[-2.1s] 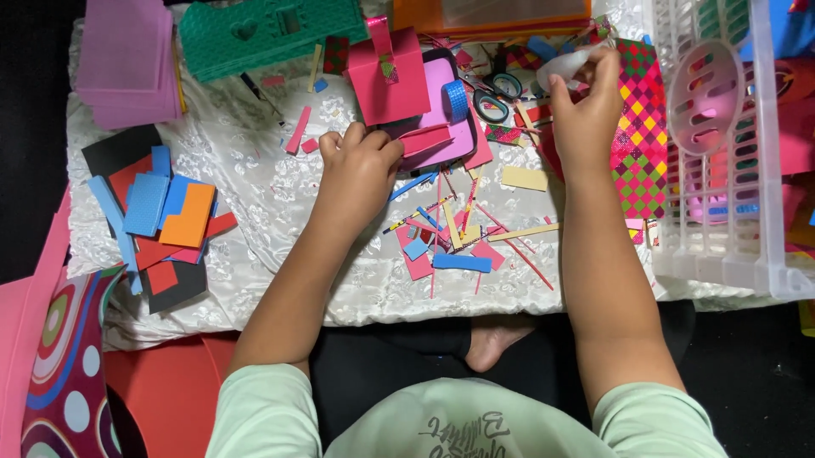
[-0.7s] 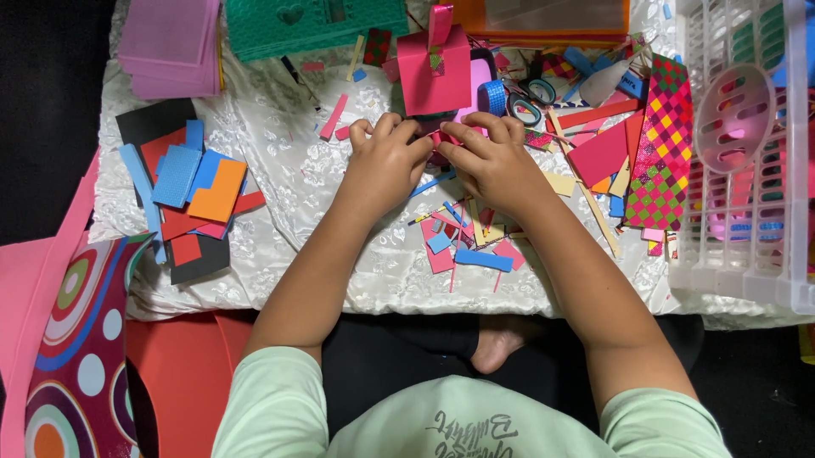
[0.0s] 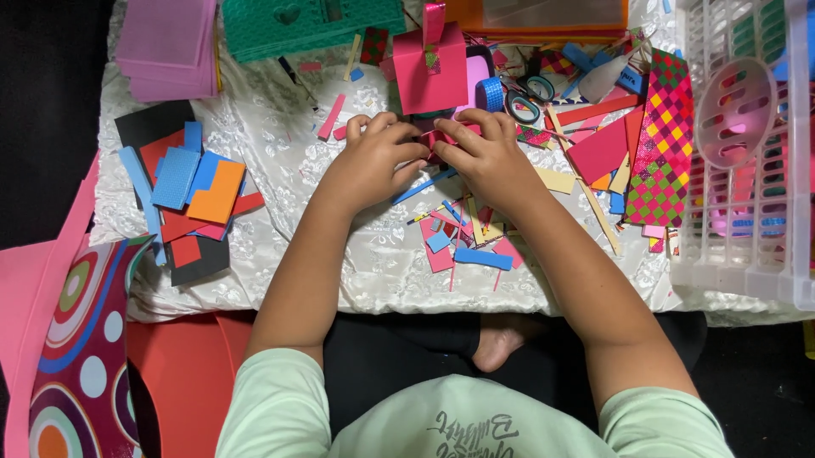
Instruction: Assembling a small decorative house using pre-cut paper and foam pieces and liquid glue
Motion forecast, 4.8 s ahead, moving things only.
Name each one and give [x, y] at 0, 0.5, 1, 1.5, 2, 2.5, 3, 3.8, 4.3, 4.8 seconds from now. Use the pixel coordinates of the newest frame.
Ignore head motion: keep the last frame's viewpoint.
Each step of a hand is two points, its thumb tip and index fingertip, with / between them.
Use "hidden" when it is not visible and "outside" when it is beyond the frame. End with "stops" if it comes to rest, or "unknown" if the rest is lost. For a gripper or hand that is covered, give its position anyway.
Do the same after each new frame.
small foam house with pink roof, teal walls and lilac base: [442, 94] [442, 94] [442, 94] [443, 93] [442, 92] [463, 64] [448, 46] [456, 145] [462, 173] [466, 158]
left hand: [421, 162]/[424, 156] [428, 156]/[423, 146] [431, 154]/[425, 147] [430, 153]/[430, 147] [412, 162]/[399, 138] [424, 154]/[407, 132] [393, 108]/[366, 63] [376, 106]/[386, 67] [395, 129]/[396, 127] [409, 125]/[403, 103]
right hand: [442, 149]/[434, 145] [448, 145]/[434, 140] [446, 145]/[433, 139] [443, 147]/[437, 141] [495, 119]/[502, 107] [510, 114]/[525, 81] [504, 126]/[508, 109] [527, 114]/[488, 110] [505, 147]/[490, 120] [522, 127]/[506, 114]

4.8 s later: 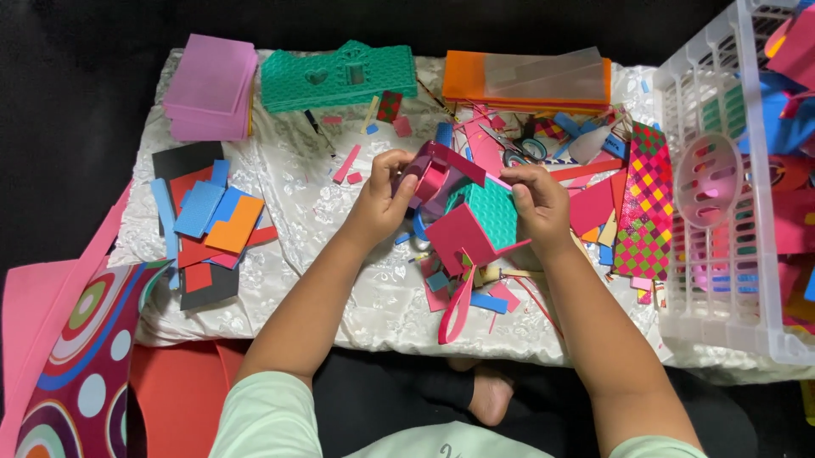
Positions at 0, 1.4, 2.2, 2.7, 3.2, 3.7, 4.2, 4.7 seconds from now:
small foam house with pink roof, teal walls and lilac base: [467, 211] [461, 244] stops
small white glue bottle with thin nozzle: [592, 142] [572, 156] [538, 194] [537, 199] [538, 203] [541, 209] stops
left hand: [416, 181]/[412, 162] [416, 202]/[440, 197] [416, 199]/[442, 196] [415, 198]/[443, 196] [419, 201]/[445, 198] stops
right hand: [518, 186]/[504, 174] [588, 168]/[562, 149] [530, 194]/[532, 178] [526, 203]/[529, 183] [527, 208]/[530, 188] [525, 213]/[528, 193] stops

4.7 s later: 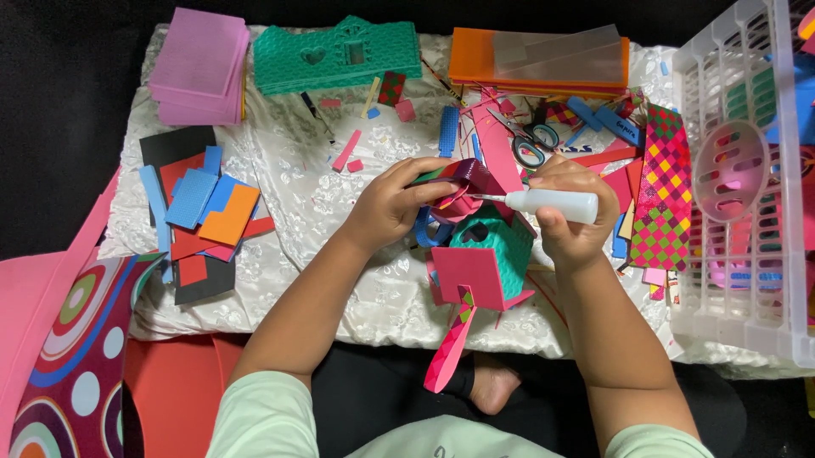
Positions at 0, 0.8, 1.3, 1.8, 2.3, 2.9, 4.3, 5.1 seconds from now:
small foam house with pink roof, teal walls and lilac base: [475, 234] [476, 233] [477, 224] [472, 217] [461, 144] [480, 158] [478, 148] [484, 164]
small white glue bottle with thin nozzle: [555, 204] [603, 185] [609, 124] [618, 129] stops
left hand: [433, 190]/[460, 188] [430, 186]/[461, 185] [425, 192]/[455, 176] [421, 188]/[451, 164] [385, 143]/[395, 107] [418, 158]/[428, 128] [417, 159]/[420, 126] [417, 167]/[426, 157]
right hand: [540, 210]/[541, 187] [602, 185]/[601, 158] [608, 125]/[629, 99] [607, 133]/[648, 99] [555, 180]/[539, 97] [545, 213]/[531, 119] [546, 180]/[522, 112] [556, 156]/[508, 113]

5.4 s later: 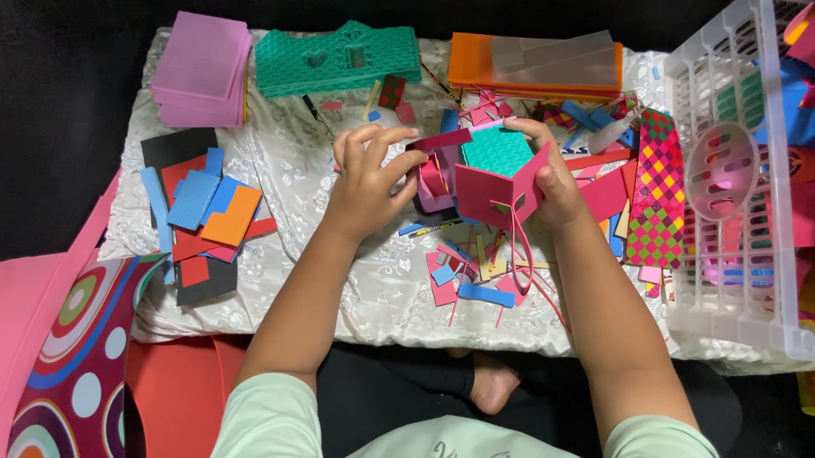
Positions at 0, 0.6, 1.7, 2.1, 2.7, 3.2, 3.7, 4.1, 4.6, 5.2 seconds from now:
small foam house with pink roof, teal walls and lilac base: [481, 168] [482, 167] [479, 158] [482, 159] [482, 159] [481, 159] [479, 158] [477, 157] [494, 152] [498, 157]
left hand: [417, 168]/[425, 158] [415, 166]/[417, 156] [420, 166]/[415, 174] [432, 177]/[426, 177] [437, 189]/[441, 168] [436, 170]/[434, 152] [405, 160]/[395, 169] [415, 164]/[406, 174] [412, 158]/[412, 143] [411, 174]/[403, 142]
right hand: [547, 168]/[507, 119] [547, 152]/[506, 119] [558, 120]/[529, 105] [557, 121]/[529, 105] [556, 132]/[539, 107] [513, 155]/[513, 115] [571, 125]/[544, 115] [558, 129]/[526, 127] [574, 145]/[537, 132] [574, 185]/[549, 136]

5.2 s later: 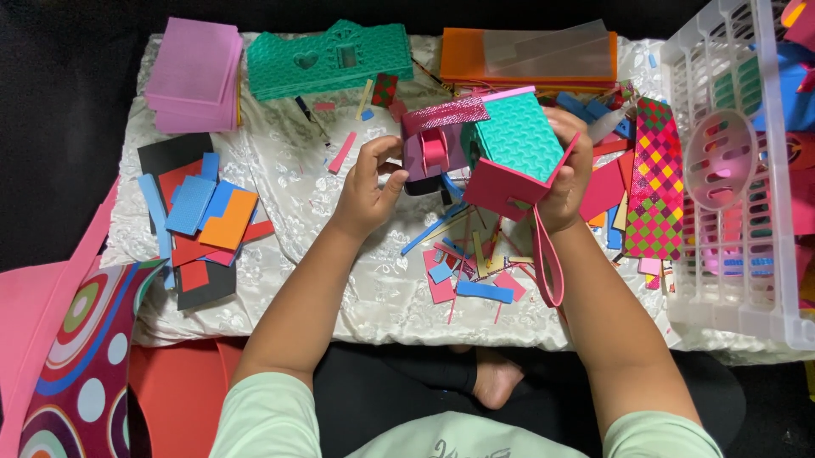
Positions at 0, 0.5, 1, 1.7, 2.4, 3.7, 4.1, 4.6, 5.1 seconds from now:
small foam house with pink roof, teal walls and lilac base: [490, 149] [483, 144] [482, 136] [459, 144] [393, 155] [427, 171] [445, 187] [445, 178] [441, 167]
small white glue bottle with thin nozzle: [606, 125] [606, 125] [606, 125] [606, 125] [606, 125] [586, 106] [569, 112] [536, 131] [532, 133]
left hand: [405, 169]/[396, 139] [389, 156]/[387, 119] [397, 154]/[392, 120] [374, 139]/[371, 105] [335, 135]/[326, 83] [426, 138]/[419, 125] [467, 149]/[459, 151] [438, 114]/[436, 130] [428, 142]/[414, 139]
right hand: [567, 174]/[541, 125] [565, 170]/[525, 118] [576, 150]/[526, 106] [551, 191]/[506, 134] [472, 250]/[445, 202] [586, 99]/[624, 58] [590, 105]/[594, 82] [514, 127]/[521, 113] [507, 133]/[513, 123]

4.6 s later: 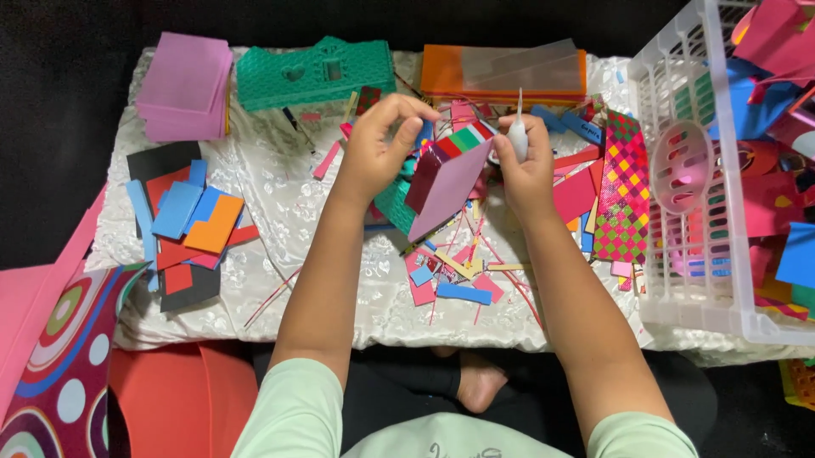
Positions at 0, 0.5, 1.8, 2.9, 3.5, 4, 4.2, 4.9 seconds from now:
small foam house with pink roof, teal walls and lilac base: [430, 182] [427, 171] [461, 190] [419, 149] stops
small white glue bottle with thin nozzle: [517, 139] [513, 141] [554, 149] [558, 136] [547, 147] [542, 155] stops
left hand: [422, 120]/[421, 135] [413, 147]/[400, 144] [466, 187]/[454, 174] [442, 159]/[444, 134] stops
right hand: [496, 135]/[503, 121] [490, 141]/[495, 131] [557, 158]/[562, 129] [561, 128]/[547, 123] [541, 142]/[537, 131] [531, 148]/[529, 141] stops

